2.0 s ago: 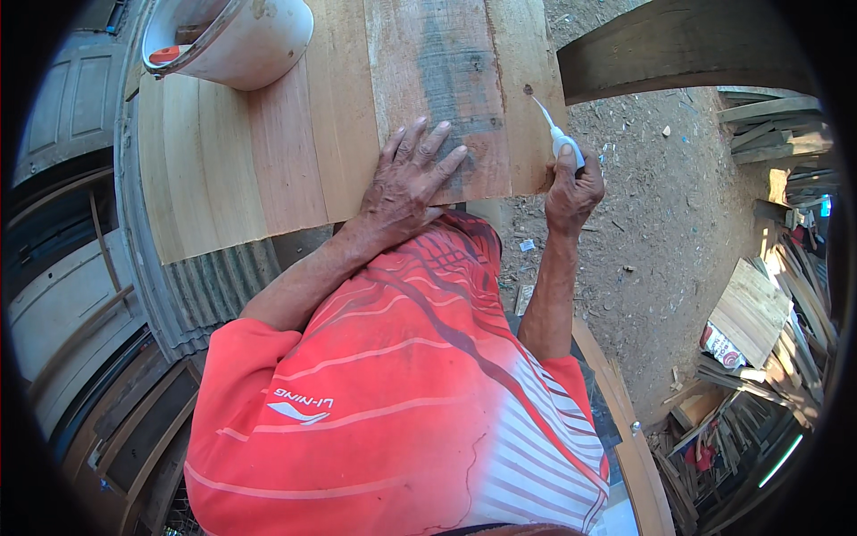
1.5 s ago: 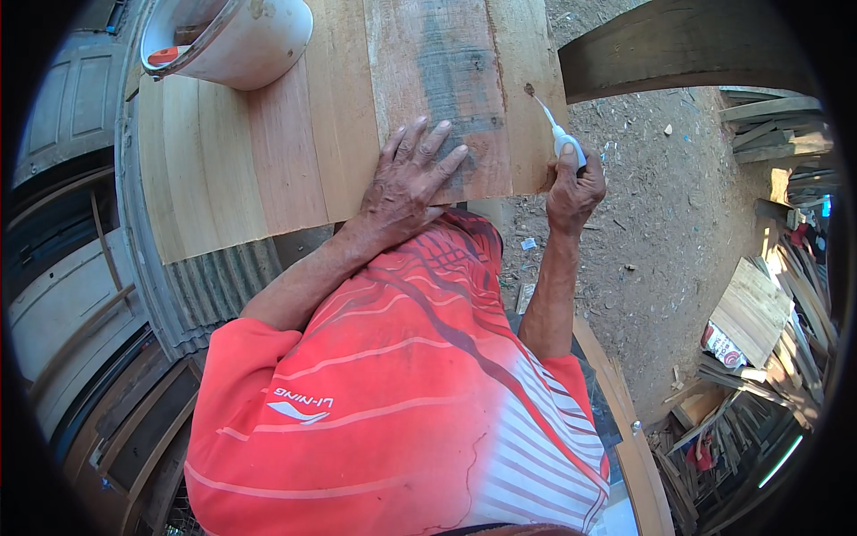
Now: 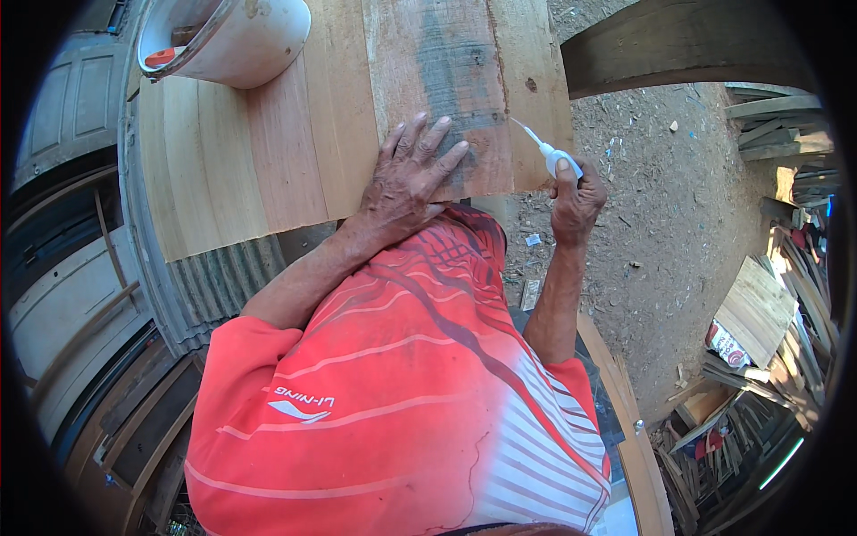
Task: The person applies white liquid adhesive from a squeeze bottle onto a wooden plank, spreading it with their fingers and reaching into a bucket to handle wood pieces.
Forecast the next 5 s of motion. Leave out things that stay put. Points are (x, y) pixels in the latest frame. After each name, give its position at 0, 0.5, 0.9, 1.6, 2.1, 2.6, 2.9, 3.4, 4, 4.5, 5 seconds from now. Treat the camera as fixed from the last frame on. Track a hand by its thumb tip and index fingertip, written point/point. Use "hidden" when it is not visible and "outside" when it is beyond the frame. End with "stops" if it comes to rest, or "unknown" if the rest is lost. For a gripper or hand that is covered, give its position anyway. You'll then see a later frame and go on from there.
small white glue squeeze bottle: (557, 159) (560, 166) (558, 164) (563, 172) (562, 169) (565, 175) (565, 175) (565, 180) stops
right hand: (563, 160)/(556, 161) (563, 167)/(558, 170) (564, 165)/(557, 167) (569, 172)/(561, 172) (566, 169)/(560, 172) (569, 174)/(563, 175) (568, 175)/(562, 177) (570, 180)/(564, 179) (569, 180)/(564, 180) stops

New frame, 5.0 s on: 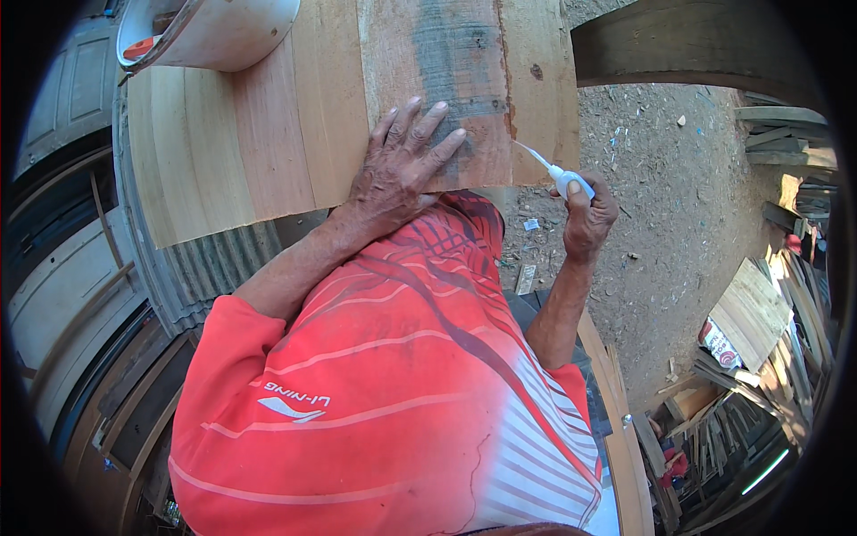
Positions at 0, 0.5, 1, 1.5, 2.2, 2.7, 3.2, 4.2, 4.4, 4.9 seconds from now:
small white glue squeeze bottle: (568, 181) (569, 185) (570, 187) (569, 189) (569, 193) (569, 194) (569, 199) (569, 205) (569, 208) (570, 213)
right hand: (572, 182)/(566, 179) (572, 185)/(567, 183) (571, 188)/(567, 188) (571, 190)/(568, 189) (575, 193)/(569, 189) (570, 195)/(569, 192) (572, 200)/(569, 196) (572, 205)/(570, 205) (573, 208)/(571, 208) (572, 212)/(571, 212)

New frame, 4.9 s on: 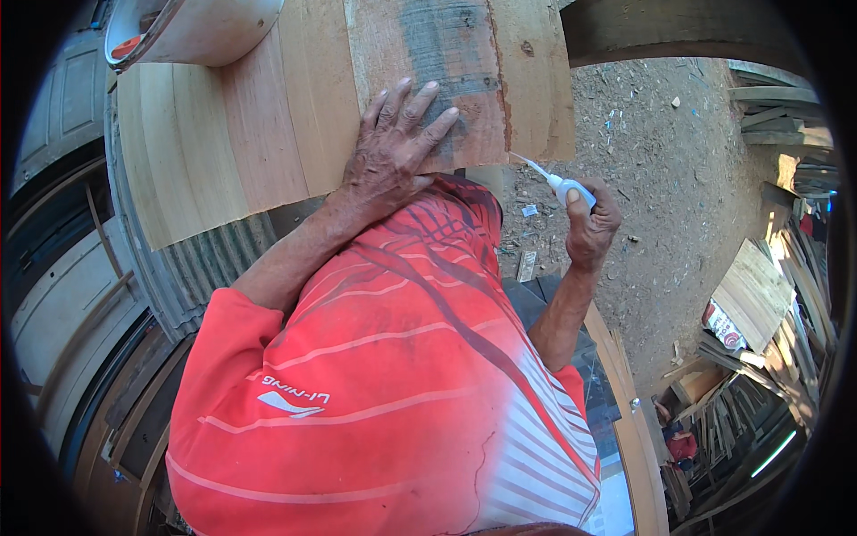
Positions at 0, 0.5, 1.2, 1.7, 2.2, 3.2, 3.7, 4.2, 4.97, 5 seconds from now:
small white glue squeeze bottle: (569, 190) (568, 195) (571, 179) (570, 178) (569, 179) (569, 180) (570, 178) (569, 175) (617, 129) (617, 126)
right hand: (571, 189)/(570, 189) (571, 193)/(570, 195) (577, 181)/(572, 177) (573, 177)/(569, 175) (573, 179)/(571, 175) (571, 180)/(570, 179) (572, 178)/(570, 174) (572, 176)/(570, 173) (624, 137)/(613, 133) (625, 131)/(614, 126)

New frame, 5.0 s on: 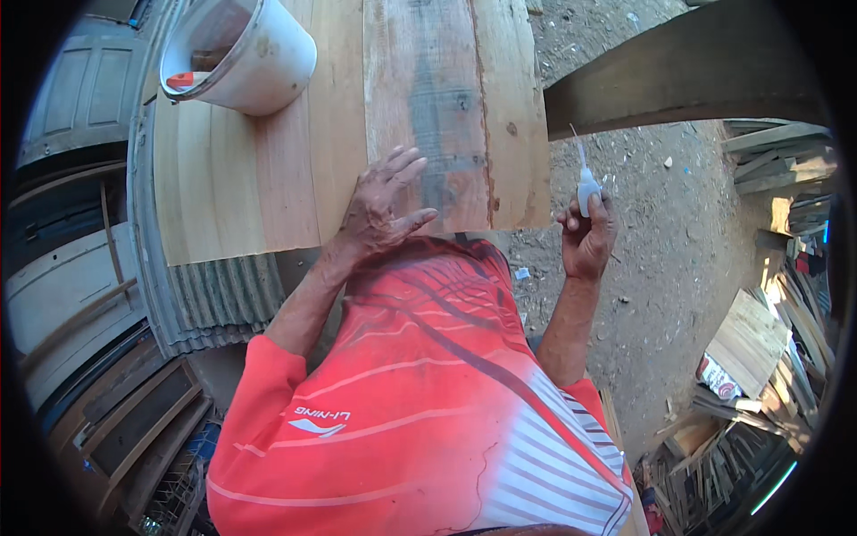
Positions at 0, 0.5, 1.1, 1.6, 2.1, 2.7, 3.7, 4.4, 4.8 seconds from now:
small white glue squeeze bottle: (588, 190) (572, 149) (588, 164) (495, 198) (472, 224) (455, 206) (450, 196) stops
left hand: (428, 215)/(424, 162) (328, 192)/(299, 175) (329, 187)/(301, 170) (321, 193)/(291, 167) (219, 177)/(193, 166) (186, 174)/(169, 175) stops
right hand: (595, 194)/(586, 190) (581, 153)/(569, 148) (598, 171)/(589, 167) (508, 201)/(496, 196) (477, 228)/(471, 225) (455, 212)/(455, 207) (448, 199)/(451, 198) stops

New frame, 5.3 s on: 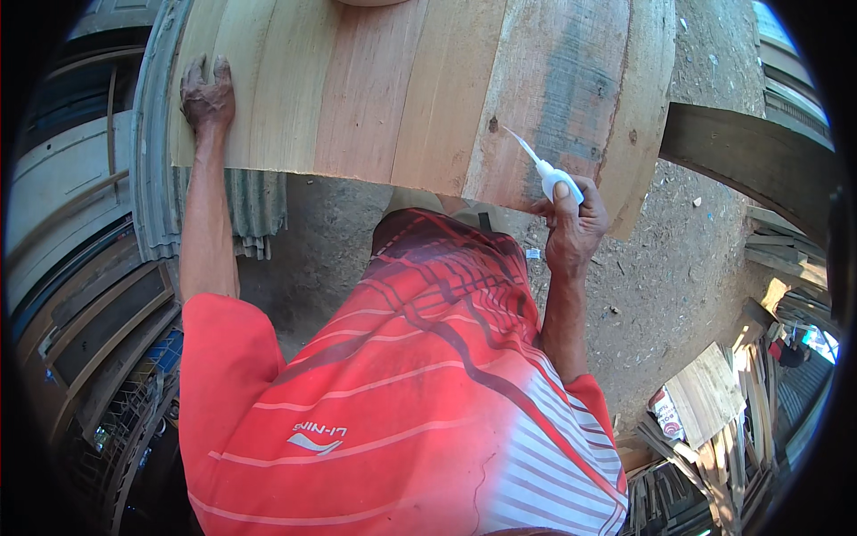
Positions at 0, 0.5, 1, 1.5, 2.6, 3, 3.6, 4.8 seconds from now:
small white glue squeeze bottle: (556, 181) (587, 91) outside outside outside outside outside (578, 2)
right hand: (559, 184)/(553, 180) (597, 94)/(582, 90) outside outside outside outside outside outside/(572, 1)

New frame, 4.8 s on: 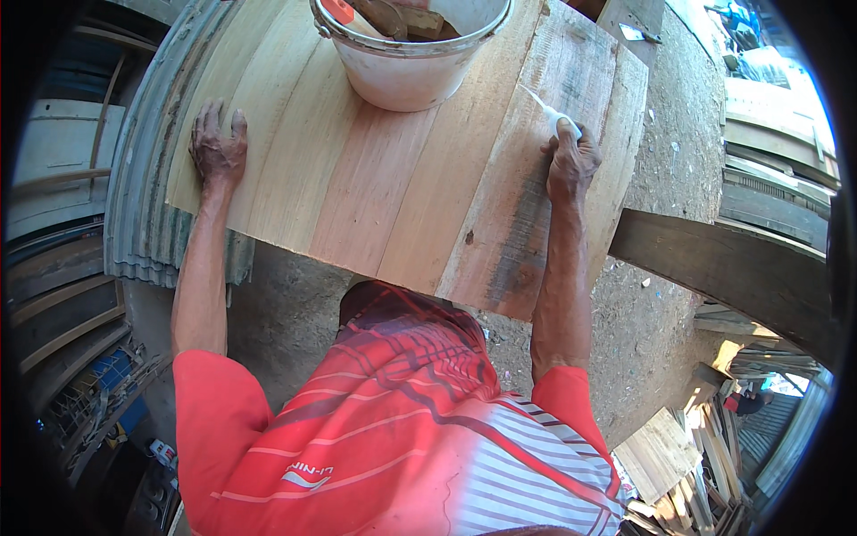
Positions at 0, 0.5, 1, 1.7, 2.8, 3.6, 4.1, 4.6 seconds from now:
small white glue squeeze bottle: (560, 123) (560, 123) (560, 123) (557, 128) (572, 96) (573, 73) (574, 68) (572, 77)
right hand: (563, 119)/(555, 121) (562, 119)/(554, 121) (562, 119)/(553, 122) (561, 125)/(552, 127) (582, 97)/(571, 98) (579, 69)/(571, 74) (579, 65)/(571, 69) (574, 71)/(568, 75)

